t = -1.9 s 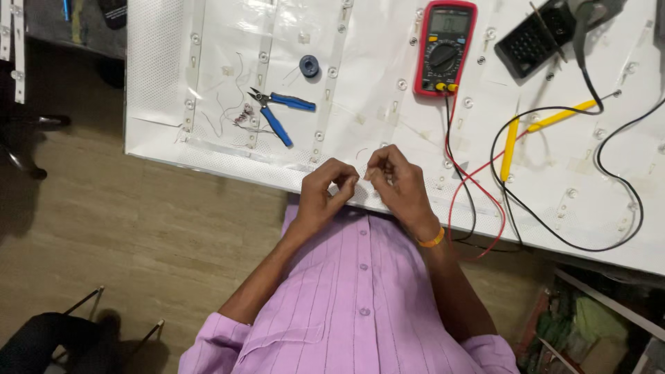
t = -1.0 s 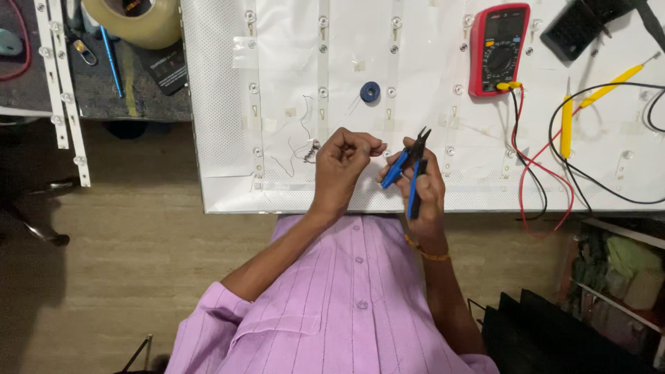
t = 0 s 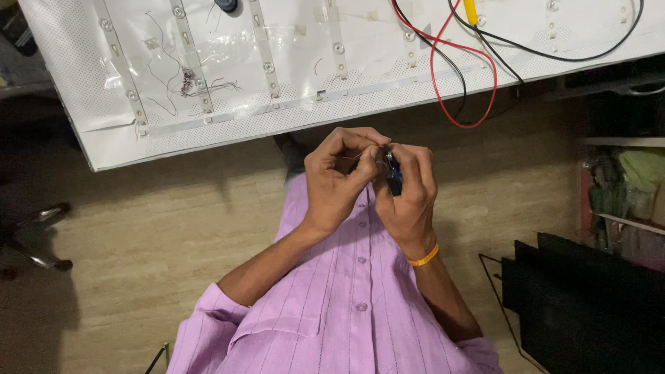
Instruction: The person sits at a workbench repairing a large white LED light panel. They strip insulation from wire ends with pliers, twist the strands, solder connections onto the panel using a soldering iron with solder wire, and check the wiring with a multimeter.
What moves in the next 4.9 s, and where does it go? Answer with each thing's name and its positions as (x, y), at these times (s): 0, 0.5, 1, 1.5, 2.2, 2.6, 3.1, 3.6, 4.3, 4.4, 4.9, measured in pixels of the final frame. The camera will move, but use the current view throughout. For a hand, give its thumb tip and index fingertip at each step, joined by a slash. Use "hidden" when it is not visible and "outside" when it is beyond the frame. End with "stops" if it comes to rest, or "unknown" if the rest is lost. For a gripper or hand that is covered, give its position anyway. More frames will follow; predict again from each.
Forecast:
blue-handled cutting pliers: (393, 169) (398, 197) (429, 187) (419, 192) (420, 186) (416, 189) (440, 185) (443, 195) (436, 203) stops
short thin wire piece: (369, 155) (380, 183) (380, 153) (406, 174) (409, 172) (407, 175) (397, 162) (403, 164) (409, 194) (404, 195) (383, 162)
left hand: (374, 151)/(373, 149) (380, 178)/(371, 177) (377, 154)/(375, 152) (405, 179)/(398, 179) (411, 177)/(405, 176) (411, 179)/(402, 179) (396, 162)/(388, 160) (405, 163)/(395, 162) (402, 210)/(415, 191) (400, 208)/(403, 198) (374, 166)/(380, 154)
right hand: (381, 167)/(390, 146) (377, 185)/(397, 184) (403, 174)/(418, 175) (398, 177)/(414, 171) (401, 173)/(416, 164) (399, 173)/(413, 175) (415, 164)/(432, 173) (416, 180)/(424, 176) (408, 202)/(413, 203) (407, 200)/(410, 202) (425, 208)/(423, 181)

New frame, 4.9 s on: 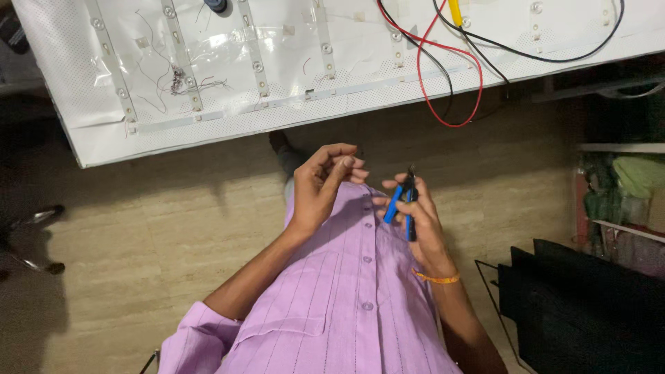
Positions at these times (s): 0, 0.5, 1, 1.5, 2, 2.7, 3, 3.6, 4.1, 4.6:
blue-handled cutting pliers: (405, 195) (391, 180) (389, 181) (385, 182) (379, 196) (380, 190) (406, 185) (399, 182) (395, 190) (388, 191)
short thin wire piece: (356, 156) (371, 158) (370, 158) (368, 159) (361, 183) (352, 166) (366, 152) (373, 170) (365, 184) (361, 185)
left hand: (346, 159)/(353, 148) (366, 159)/(371, 158) (364, 159)/(370, 156) (363, 160)/(370, 156) (363, 182)/(358, 178) (351, 166)/(342, 163) (360, 151)/(364, 145) (365, 179)/(370, 164) (366, 188)/(356, 182) (358, 189)/(354, 183)
right hand: (400, 202)/(399, 176) (379, 176)/(384, 153) (378, 176)/(385, 153) (375, 177)/(381, 155) (358, 185)/(374, 184) (364, 177)/(375, 175) (386, 171)/(394, 167) (377, 174)/(390, 165) (370, 190)/(376, 166) (367, 187)/(373, 170)

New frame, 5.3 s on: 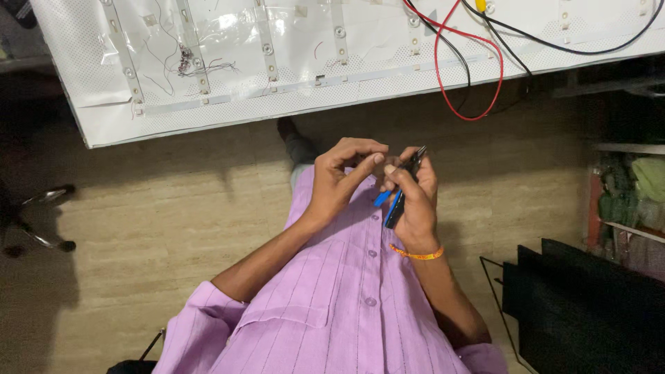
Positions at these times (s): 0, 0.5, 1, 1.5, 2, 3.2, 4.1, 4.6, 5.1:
blue-handled cutting pliers: (403, 182) (397, 187) (395, 191) (409, 177) (402, 177) (398, 190) (390, 197) (406, 190) (386, 194)
short thin wire piece: (387, 157) (388, 166) (369, 143) (389, 151) (384, 153) (376, 171) (379, 184) (377, 176) (377, 178)
left hand: (376, 159)/(379, 150) (380, 167)/(386, 161) (364, 140)/(369, 141) (380, 153)/(384, 149) (379, 156)/(382, 150) (375, 171)/(368, 162) (383, 187)/(376, 178) (374, 177)/(367, 177) (362, 157)/(359, 167)
right hand: (390, 169)/(404, 158) (388, 170)/(400, 162) (410, 177)/(393, 158) (399, 175)/(408, 153) (390, 174)/(398, 157) (378, 181)/(390, 174) (373, 184)/(390, 185) (388, 172)/(404, 182) (360, 192)/(378, 193)

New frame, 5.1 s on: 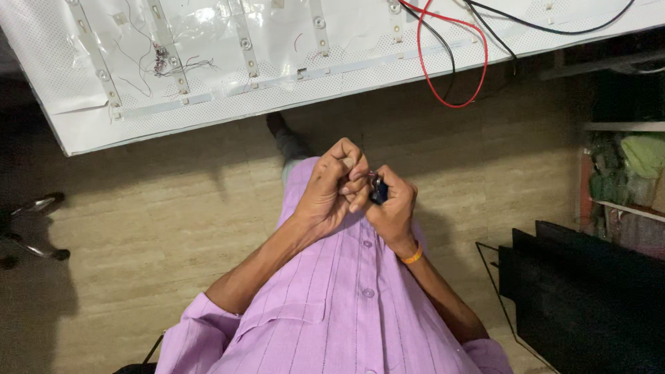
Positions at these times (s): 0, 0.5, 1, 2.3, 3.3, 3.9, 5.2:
blue-handled cutting pliers: (378, 190) (391, 178) (381, 196) (381, 200) (395, 194) (394, 195) (388, 186)
short thin wire piece: (368, 175) (379, 175) (364, 183) (370, 190) (367, 178) (371, 179) (372, 165)
left hand: (352, 155)/(349, 165) (369, 183)/(375, 160) (360, 180)/(351, 174) (374, 200)/(361, 192) (364, 172)/(355, 169) (361, 185)/(360, 177) (367, 168)/(366, 161)
right hand: (352, 189)/(371, 189) (373, 175)/(385, 179) (368, 192)/(382, 193) (365, 189)/(381, 186) (377, 185)/(380, 182) (384, 177)/(377, 176) (381, 188)/(387, 165)

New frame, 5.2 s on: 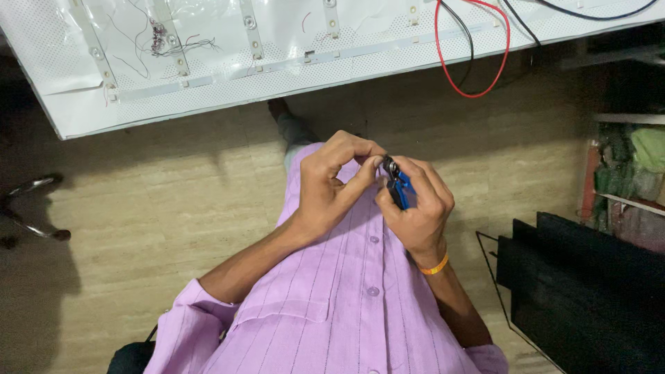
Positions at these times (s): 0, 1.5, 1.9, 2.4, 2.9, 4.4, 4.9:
blue-handled cutting pliers: (396, 180) outside outside stops
short thin wire piece: (380, 158) (299, 100) (302, 44) (332, 36) hidden outside (399, 9)
left hand: (375, 161)/(375, 154) (295, 103)/(292, 101) (297, 47)/(293, 43) (329, 39)/(326, 35) outside outside (397, 10)/(392, 5)
right hand: (388, 181)/(396, 157) outside outside unknown

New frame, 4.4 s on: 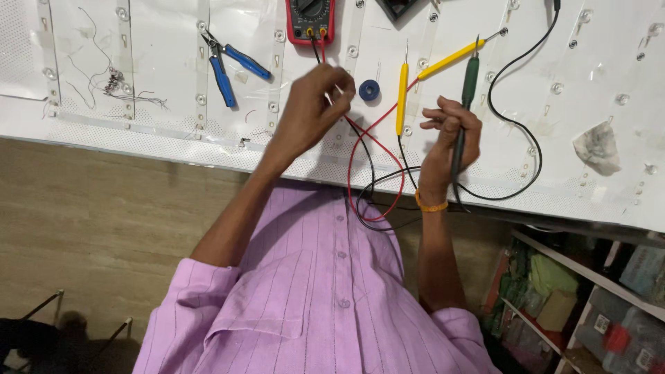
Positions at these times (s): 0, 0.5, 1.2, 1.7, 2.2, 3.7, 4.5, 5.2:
short thin wire piece: (352, 91) (336, 131) (351, 103) (350, 106) (366, 116) (373, 111) (384, 117) (367, 111)
blue solder wire spool: (369, 90) (376, 87) (385, 83) (390, 83) stops
green and black soldering iron: (467, 102) (384, 61) (399, 78) (420, 140) (418, 155) (402, 153) (561, 245) (511, 224)
left hand: (349, 95)/(347, 91) (334, 132)/(331, 125) (348, 115)/(348, 105) (346, 114)/(347, 103) (365, 118)/(360, 113) (374, 114)/(370, 108) (378, 119)/(379, 115) (365, 109)/(361, 109)
right hand: (446, 118)/(452, 106) (362, 92)/(370, 75) (390, 106)/(392, 100) (425, 163)/(426, 129) (414, 156)/(421, 144) (395, 152)/(397, 144) (555, 251)/(566, 247) (505, 222)/(507, 216)

